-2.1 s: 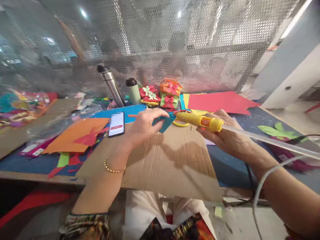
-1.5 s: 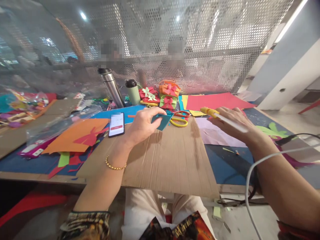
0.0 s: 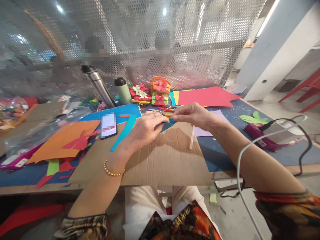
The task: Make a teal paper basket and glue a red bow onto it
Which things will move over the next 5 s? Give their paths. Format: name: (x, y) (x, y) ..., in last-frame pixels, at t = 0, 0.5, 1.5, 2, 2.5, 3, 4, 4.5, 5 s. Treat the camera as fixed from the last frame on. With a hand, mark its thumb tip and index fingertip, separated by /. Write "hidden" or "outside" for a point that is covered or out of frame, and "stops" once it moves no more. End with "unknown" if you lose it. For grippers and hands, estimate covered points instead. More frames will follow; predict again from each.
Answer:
folded teal paper basket: (166, 125) (166, 126) (167, 128) (168, 127) (167, 126) (167, 119) (166, 111) (168, 112) (158, 108)
left hand: (162, 122)/(169, 123) (162, 123)/(169, 124) (164, 126)/(168, 126) (164, 126)/(169, 125) (162, 125)/(170, 124) (162, 119)/(170, 117) (162, 121)/(178, 116) (163, 122)/(178, 118) (159, 120)/(167, 122)
right hand: (168, 118)/(172, 123) (167, 123)/(170, 124) (174, 127)/(175, 129) (175, 127)/(175, 129) (178, 126)/(175, 128) (179, 122)/(171, 121) (185, 121)/(176, 120) (177, 119)/(172, 123) (180, 119)/(168, 116)

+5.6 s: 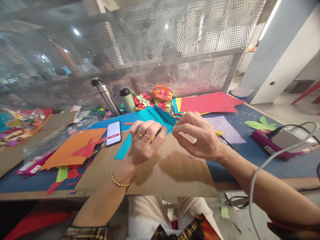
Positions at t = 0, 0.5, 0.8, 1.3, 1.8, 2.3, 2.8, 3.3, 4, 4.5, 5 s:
folded teal paper basket: (160, 119) (160, 124) (167, 121) (167, 139) (165, 138) (169, 141) (171, 141) (169, 140) (173, 136) stops
left hand: (162, 129)/(168, 133) (170, 134)/(171, 135) (179, 140)/(178, 131) (168, 132)/(163, 133) (168, 130)/(164, 130) (172, 136)/(167, 135) (173, 136)/(166, 138) (169, 132)/(167, 134) (167, 132)/(162, 122) (166, 130)/(161, 127) (166, 130)/(163, 130)

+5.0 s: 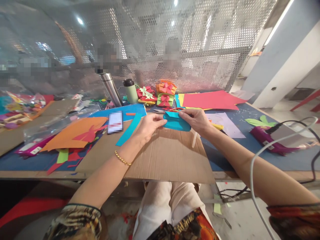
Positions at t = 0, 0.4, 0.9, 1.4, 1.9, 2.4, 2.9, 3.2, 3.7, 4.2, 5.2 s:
folded teal paper basket: (177, 121) (178, 120) (178, 122) (171, 125) (168, 127) (165, 124) (166, 126) stops
left hand: (168, 121)/(165, 120) (169, 120)/(166, 121) (172, 122)/(166, 121) (165, 121)/(162, 120) (160, 126)/(160, 118) (156, 125)/(154, 117) (157, 122)/(156, 115) (168, 118)/(169, 118) (179, 123)/(176, 122) (177, 122)/(180, 122) outside/(128, 237)

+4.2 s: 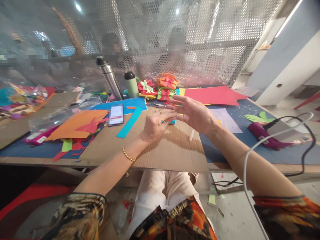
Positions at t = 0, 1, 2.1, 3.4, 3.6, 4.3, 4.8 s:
long teal paper strip: (130, 123) (130, 123) (147, 102) (163, 143) (160, 148) (160, 156) (161, 156)
left hand: (175, 115)/(178, 116) (115, 226)/(128, 217) (147, 106)/(150, 105) (149, 150)/(153, 147) (149, 154)/(151, 150) (141, 165)/(144, 160) (143, 164)/(146, 159)
right hand: (183, 96)/(173, 98) (178, 108)/(175, 108) (178, 107)/(177, 110) (181, 129)/(182, 131) (174, 154)/(173, 150) (181, 162)/(180, 162) (183, 164)/(183, 169)

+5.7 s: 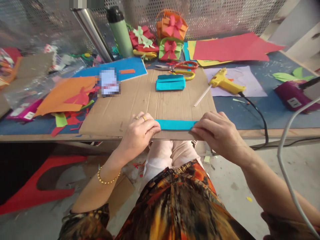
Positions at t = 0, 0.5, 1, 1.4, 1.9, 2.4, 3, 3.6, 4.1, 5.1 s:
long teal paper strip: (174, 125) (175, 124) (175, 123) (174, 124) (169, 123) (167, 123) (168, 124) (170, 124) (173, 125) (170, 124)
left hand: (160, 125)/(159, 132) (159, 119)/(157, 126) (157, 122)/(156, 126) (156, 121)/(156, 124) (145, 117)/(146, 122) (138, 122)/(144, 117) (138, 123)/(143, 123) (158, 138)/(150, 120) (162, 142)/(154, 121) (165, 143)/(173, 123)
right hand: (193, 127)/(195, 134) (194, 123)/(195, 128) (193, 121)/(194, 125) (193, 120)/(193, 123) (194, 123)/(195, 126) (194, 124)/(197, 128) (195, 124)/(196, 129) (195, 124)/(194, 126) (197, 125)/(194, 126) (171, 145)/(172, 123)

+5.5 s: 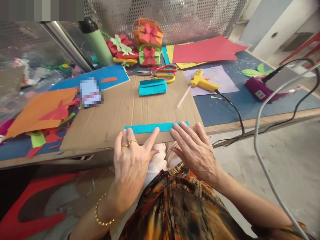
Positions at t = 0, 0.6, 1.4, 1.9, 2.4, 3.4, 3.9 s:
left hand: (150, 146)/(157, 128) (153, 148)/(158, 127) (127, 133)/(130, 129) (127, 132)/(127, 134) (128, 128)/(125, 136) (142, 146)/(142, 130) (151, 149)/(144, 129)
right hand: (172, 147)/(169, 131) (167, 145)/(167, 131) (173, 135)/(172, 135) (175, 134)/(172, 136) (176, 135)/(172, 135) (174, 139)/(172, 134) (181, 136)/(182, 131)

